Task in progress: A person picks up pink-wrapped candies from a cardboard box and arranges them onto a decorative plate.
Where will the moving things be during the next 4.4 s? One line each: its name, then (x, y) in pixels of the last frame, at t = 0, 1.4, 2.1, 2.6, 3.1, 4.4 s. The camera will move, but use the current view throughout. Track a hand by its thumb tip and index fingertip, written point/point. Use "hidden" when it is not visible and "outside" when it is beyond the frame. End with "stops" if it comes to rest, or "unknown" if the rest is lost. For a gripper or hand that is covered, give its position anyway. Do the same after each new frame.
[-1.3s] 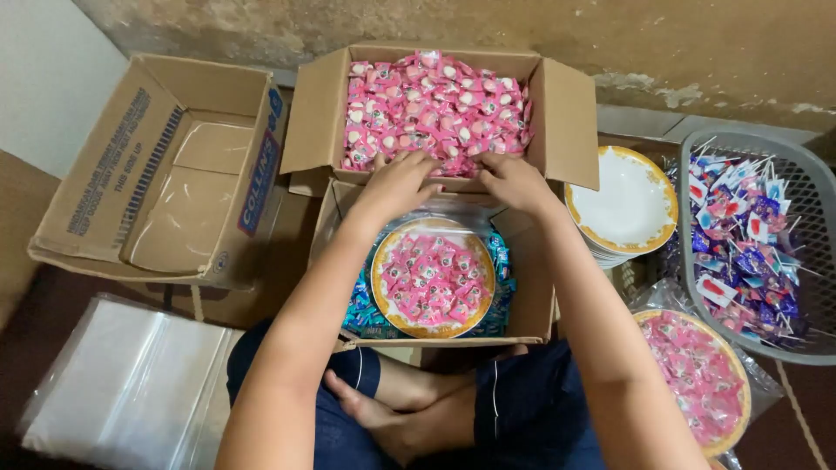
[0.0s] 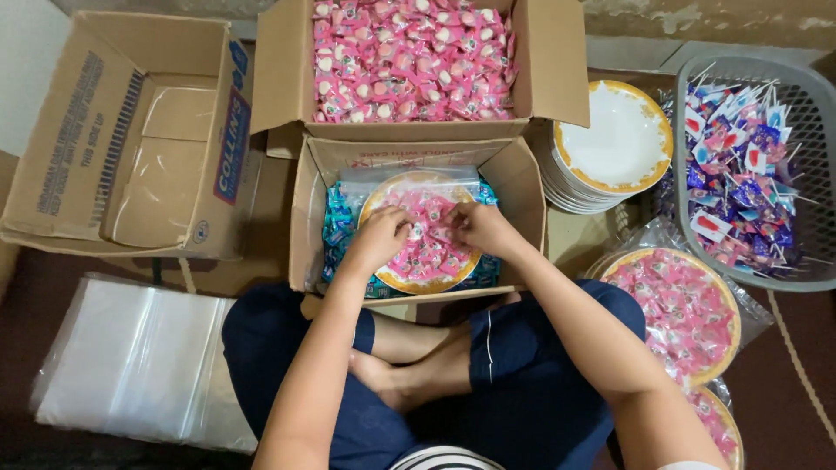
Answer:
pink-wrapped candy: hidden (380, 112) (405, 230) (399, 228) hidden hidden
pink-wrapped candy: hidden (481, 102) (452, 229) (443, 230) hidden hidden
left hand: (407, 226)/(412, 224) (385, 124)/(392, 101) (388, 233)/(410, 224) (390, 242)/(402, 231) (379, 242)/(391, 208) (396, 142)/(384, 122)
right hand: (455, 238)/(450, 225) (481, 106)/(480, 89) (460, 238)/(448, 225) (452, 245)/(438, 228) (430, 260)/(419, 234) (467, 111)/(456, 105)

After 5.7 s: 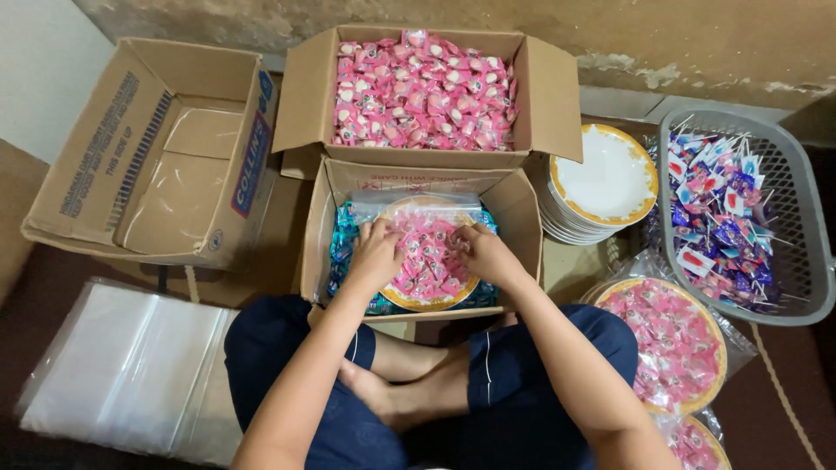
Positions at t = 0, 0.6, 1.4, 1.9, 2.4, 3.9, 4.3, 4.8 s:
pink-wrapped candy: hidden hidden hidden hidden (399, 138) (385, 245) hidden hidden
pink-wrapped candy: hidden hidden hidden hidden (495, 128) (456, 243) hidden hidden
left hand: (401, 252)/(402, 242) (398, 258)/(401, 236) (410, 185)/(403, 155) (416, 164)/(419, 138) (402, 147)/(406, 132) (383, 249)/(379, 251) (408, 207)/(407, 182) (409, 149)/(395, 145)
right hand: (461, 257)/(456, 239) (442, 274)/(438, 249) (485, 147)/(486, 130) (478, 138)/(478, 148) (497, 137)/(488, 122) (455, 254)/(457, 243) (466, 201)/(474, 192) (493, 147)/(484, 131)

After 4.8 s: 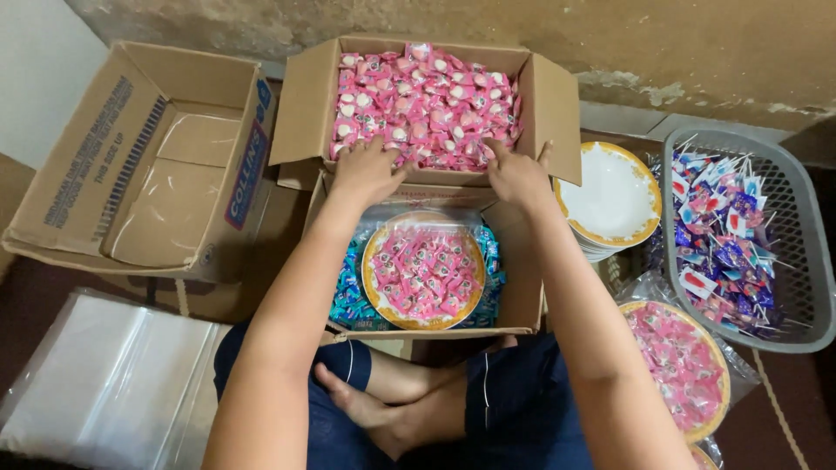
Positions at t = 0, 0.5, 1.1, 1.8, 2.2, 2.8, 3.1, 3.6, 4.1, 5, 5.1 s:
pink-wrapped candy: hidden hidden (366, 151) (373, 251) (378, 263) hidden hidden hidden hidden hidden hidden
pink-wrapped candy: hidden (493, 162) (495, 164) (448, 248) (461, 250) hidden hidden hidden hidden hidden hidden
pink-wrapped candy: hidden hidden hidden hidden hidden hidden hidden hidden (344, 134) (418, 260) (418, 258)
pink-wrapped candy: hidden hidden hidden hidden hidden hidden hidden hidden (503, 147) (472, 248) (471, 251)
left hand: (409, 165)/(395, 159) (378, 170)/(389, 156) (365, 162)/(366, 145) (386, 261)/(384, 251) (385, 271)/(387, 267) (390, 200)/(380, 166) (376, 194)/(363, 146) (352, 176)/(357, 153) (336, 163)/(347, 152) (415, 272)/(422, 252) (419, 273)/(423, 256)
right hand: (496, 164)/(487, 147) (493, 168)/(489, 164) (512, 160)/(506, 159) (446, 258)/(438, 241) (465, 258)/(458, 244) (491, 171)/(484, 167) (483, 158)/(484, 137) (487, 164)/(486, 162) (501, 151)/(497, 146) (473, 263)/(471, 248) (471, 267)/(467, 250)

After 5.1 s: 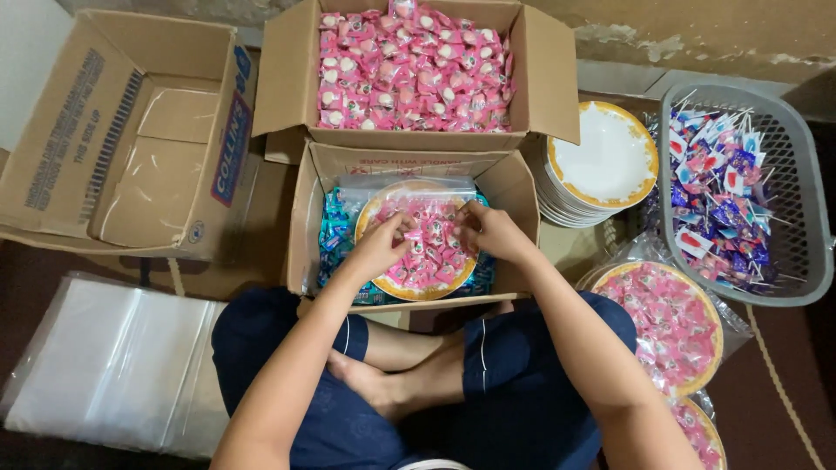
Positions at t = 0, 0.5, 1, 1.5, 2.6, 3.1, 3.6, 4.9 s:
pink-wrapped candy: hidden hidden hidden (445, 127) (464, 229) hidden hidden hidden
left hand: (410, 247)/(414, 229) (408, 253)/(410, 244) (364, 142)/(359, 114) (340, 154)/(347, 126) (412, 259)/(415, 246) (376, 199)/(373, 181) (367, 147)/(355, 124) (412, 241)/(413, 224)
right hand: (463, 238)/(458, 221) (461, 235)/(457, 221) (441, 123)/(435, 112) (451, 144)/(440, 128) (461, 245)/(458, 234) (473, 201)/(476, 192) (457, 125)/(453, 117) (459, 221)/(454, 212)

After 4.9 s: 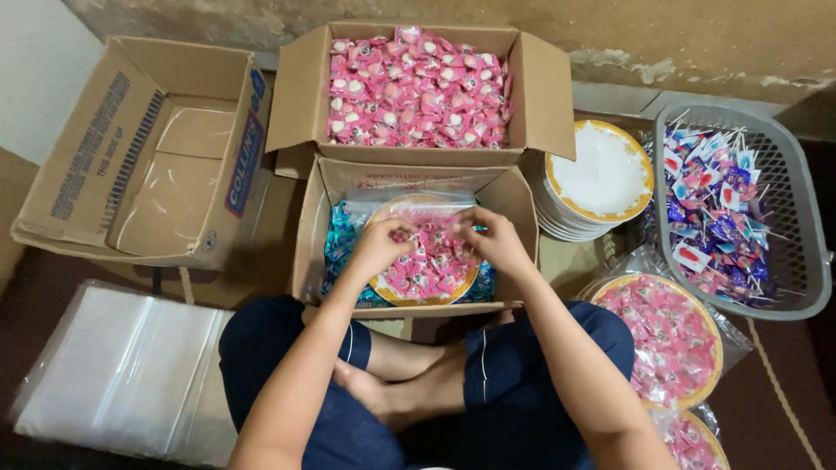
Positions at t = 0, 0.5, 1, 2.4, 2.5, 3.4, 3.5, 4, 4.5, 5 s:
pink-wrapped candy: (461, 228) (451, 247) hidden hidden hidden hidden hidden hidden hidden hidden
pink-wrapped candy: hidden hidden hidden (363, 173) (375, 194) (401, 261) hidden hidden hidden hidden
pink-wrapped candy: hidden hidden hidden (497, 125) (494, 141) (468, 263) (467, 266) hidden hidden hidden
left hand: (417, 250)/(418, 234) (406, 261)/(412, 255) (380, 199)/(381, 176) (354, 171)/(363, 153) (361, 191)/(372, 189) (399, 265)/(401, 261) (407, 266)/(407, 258) (399, 247)/(395, 231) (375, 139)/(366, 124) (382, 137)/(382, 134)
right hand: (463, 231)/(458, 222) (458, 252)/(447, 240) (478, 184)/(474, 175) (500, 134)/(495, 110) (494, 150)/(494, 123) (468, 269)/(456, 251) (466, 271)/(457, 254) (467, 266)/(459, 248) (472, 140)/(467, 119) (469, 130)/(466, 105)

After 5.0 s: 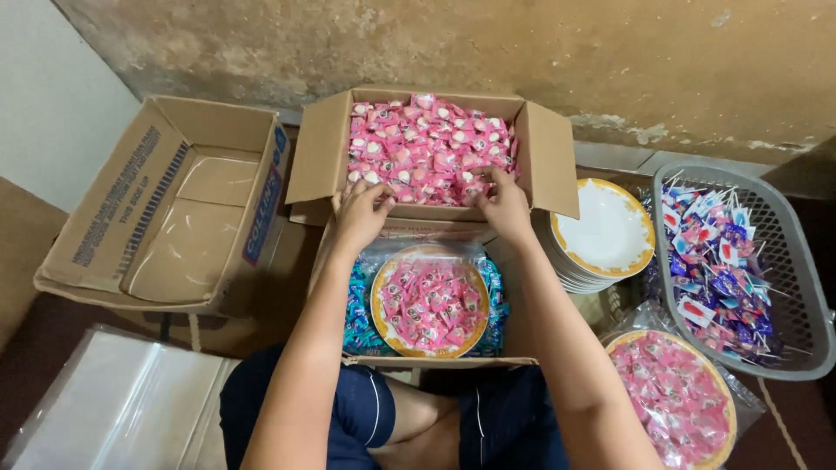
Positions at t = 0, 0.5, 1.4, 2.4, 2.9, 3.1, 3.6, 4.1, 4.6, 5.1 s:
pink-wrapped candy: (387, 196) (405, 268) (418, 304) hidden hidden hidden hidden hidden hidden hidden
pink-wrapped candy: (481, 188) (477, 279) (469, 306) hidden hidden hidden hidden hidden hidden hidden
pink-wrapped candy: hidden hidden hidden hidden (375, 189) (385, 206) (414, 285) (409, 294) hidden hidden
pink-wrapped candy: hidden hidden hidden hidden (483, 190) (480, 204) (451, 290) (451, 291) hidden hidden
left hand: (393, 202)/(393, 198) (394, 259)/(399, 255) (417, 317)/(420, 305) (402, 217)/(391, 198) (378, 200)/(385, 192) (383, 218)/(382, 206) (411, 295)/(410, 286) (416, 307)/(399, 298) (390, 219)/(379, 200) (381, 223)/(378, 192)
right hand: (477, 198)/(474, 175) (478, 282)/(480, 264) (470, 311)/(474, 308) (466, 197)/(458, 184) (482, 201)/(475, 171) (487, 201)/(479, 189) (454, 298)/(455, 279) (450, 308)/(446, 291) (484, 217)/(487, 201) (467, 200)/(460, 193)

